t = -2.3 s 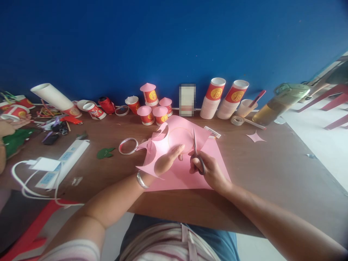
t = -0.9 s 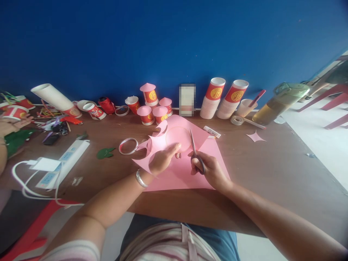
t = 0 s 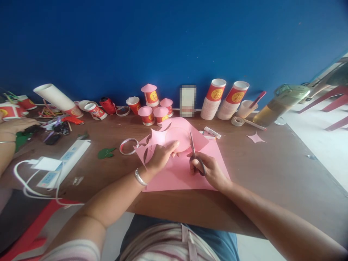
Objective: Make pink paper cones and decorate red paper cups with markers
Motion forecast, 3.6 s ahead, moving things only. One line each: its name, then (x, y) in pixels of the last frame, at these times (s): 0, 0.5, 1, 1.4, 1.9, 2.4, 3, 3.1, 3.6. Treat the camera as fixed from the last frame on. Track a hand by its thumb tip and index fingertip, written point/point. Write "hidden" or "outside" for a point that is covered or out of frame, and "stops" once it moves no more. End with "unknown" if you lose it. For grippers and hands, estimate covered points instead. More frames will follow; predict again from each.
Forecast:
left hand: (178, 141)/(171, 155) (180, 143)/(178, 159) (180, 143)/(177, 159) (179, 142)/(175, 158) (179, 142)/(172, 158) unknown

